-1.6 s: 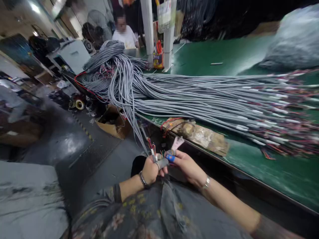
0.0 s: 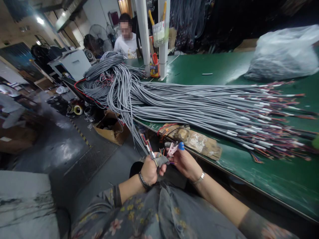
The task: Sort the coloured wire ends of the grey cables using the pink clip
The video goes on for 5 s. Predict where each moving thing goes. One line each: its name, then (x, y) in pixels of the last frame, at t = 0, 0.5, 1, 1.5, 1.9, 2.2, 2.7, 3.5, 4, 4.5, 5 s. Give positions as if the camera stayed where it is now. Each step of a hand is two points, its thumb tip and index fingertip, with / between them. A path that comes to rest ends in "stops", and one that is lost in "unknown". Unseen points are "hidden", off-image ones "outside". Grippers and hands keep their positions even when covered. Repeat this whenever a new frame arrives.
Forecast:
bunch of grey cables with coloured wire ends: (144, 146) (143, 147) (142, 146) (143, 149) stops
left hand: (167, 156)/(162, 162) (167, 158)/(162, 165) (165, 156)/(164, 164) (170, 159)/(165, 164) (169, 158)/(165, 165) (164, 160)/(161, 168) (173, 174)/(166, 175) (171, 166)/(166, 172) (161, 156)/(159, 163) (169, 164)/(165, 170) (167, 161)/(163, 168)
right hand: (177, 142)/(169, 149) (180, 141)/(170, 149) (176, 144)/(170, 150) (172, 145)/(170, 146) (176, 144)/(170, 148) (178, 153)/(168, 158) (163, 166)/(166, 166) (164, 158)/(167, 163) stops

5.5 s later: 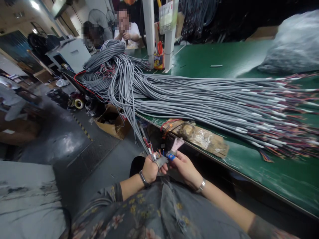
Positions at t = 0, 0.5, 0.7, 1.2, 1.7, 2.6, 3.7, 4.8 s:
left hand: (168, 156)/(164, 163) (168, 156)/(165, 162) (173, 159)/(171, 163) (174, 155)/(171, 159) (174, 159)/(172, 164) (175, 154)/(171, 161) (173, 158)/(170, 162) (170, 155)/(167, 160)
right hand: (167, 153)/(169, 158) (182, 147)/(176, 152) (182, 141)/(173, 149) (180, 140)/(174, 145) (182, 138)/(175, 144) (182, 139)/(173, 145) (183, 140)/(174, 145) (179, 142)/(174, 145)

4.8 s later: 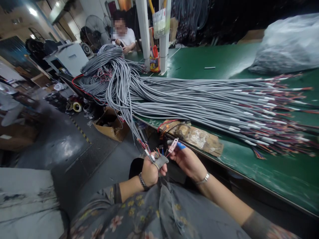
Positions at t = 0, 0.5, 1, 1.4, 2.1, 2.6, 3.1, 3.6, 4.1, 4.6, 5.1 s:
bunch of grey cables with coloured wire ends: (142, 143) (144, 145) (143, 144) (143, 144) (143, 148) (141, 145) (144, 144) (144, 144) (143, 147) (142, 158) (141, 151)
left hand: (167, 156)/(164, 161) (169, 155)/(167, 162) (167, 154)/(166, 161) (168, 154)/(165, 162) (169, 159)/(163, 167) (165, 157)/(164, 164) (170, 155)/(168, 161) (171, 155)/(166, 161) (165, 156)/(168, 158) (170, 179)/(174, 169) (163, 161)/(168, 157)
right hand: (175, 143)/(171, 146) (178, 141)/(169, 144) (176, 140)/(171, 142) (180, 140)/(171, 144) (167, 157)/(168, 159) (173, 149)/(173, 153) (180, 141)/(171, 150) (180, 139)/(169, 145) (177, 150)/(174, 153) (164, 175)/(165, 174) (167, 167)/(166, 169)

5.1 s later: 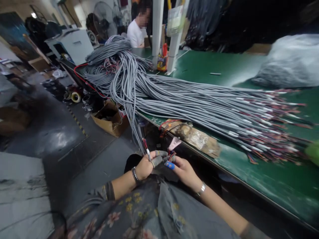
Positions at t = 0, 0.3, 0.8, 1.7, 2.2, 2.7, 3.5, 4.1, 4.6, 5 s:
left hand: (163, 157)/(168, 154) (169, 161)/(172, 155) (172, 164)/(166, 168) (166, 155)/(162, 159) (165, 155)/(158, 159) (176, 159)/(167, 162) (173, 157)/(167, 158) (175, 154)/(168, 159) stops
right hand: (167, 163)/(165, 165) (167, 165)/(163, 166) (169, 160)/(168, 160) (166, 159)/(168, 161) (173, 154)/(172, 164) (180, 139)/(171, 146) (181, 137)/(171, 143) (178, 140)/(170, 145) unknown

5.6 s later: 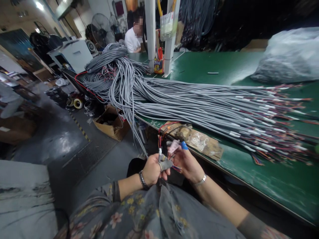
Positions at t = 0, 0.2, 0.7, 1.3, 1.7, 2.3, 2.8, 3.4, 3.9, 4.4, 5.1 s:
left hand: (175, 160)/(167, 165) (172, 159)/(165, 164) (172, 158)/(166, 162) (172, 158)/(166, 162) (171, 159)/(165, 163) (172, 157)/(165, 161) (172, 157)/(165, 161) (166, 156)/(161, 160) (164, 153)/(161, 158) stops

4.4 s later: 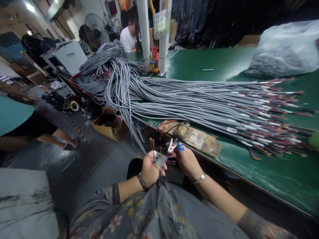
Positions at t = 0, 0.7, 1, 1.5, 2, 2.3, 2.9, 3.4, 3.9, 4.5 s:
left hand: (165, 155)/(162, 159) (164, 154)/(161, 158) (166, 156)/(162, 160) (174, 169)/(166, 172) (166, 159)/(162, 165) (174, 169)/(167, 175) (166, 160)/(164, 166) (164, 159)/(161, 163) (168, 157)/(165, 162) (168, 157)/(165, 160)
right hand: (179, 144)/(171, 152) (177, 140)/(169, 142) (181, 146)/(167, 151) (164, 163)/(168, 165) (167, 163)/(166, 162) (165, 161)/(167, 165) (166, 159)/(168, 162) (166, 159)/(169, 163) (178, 141)/(170, 149) (177, 141)/(170, 152)

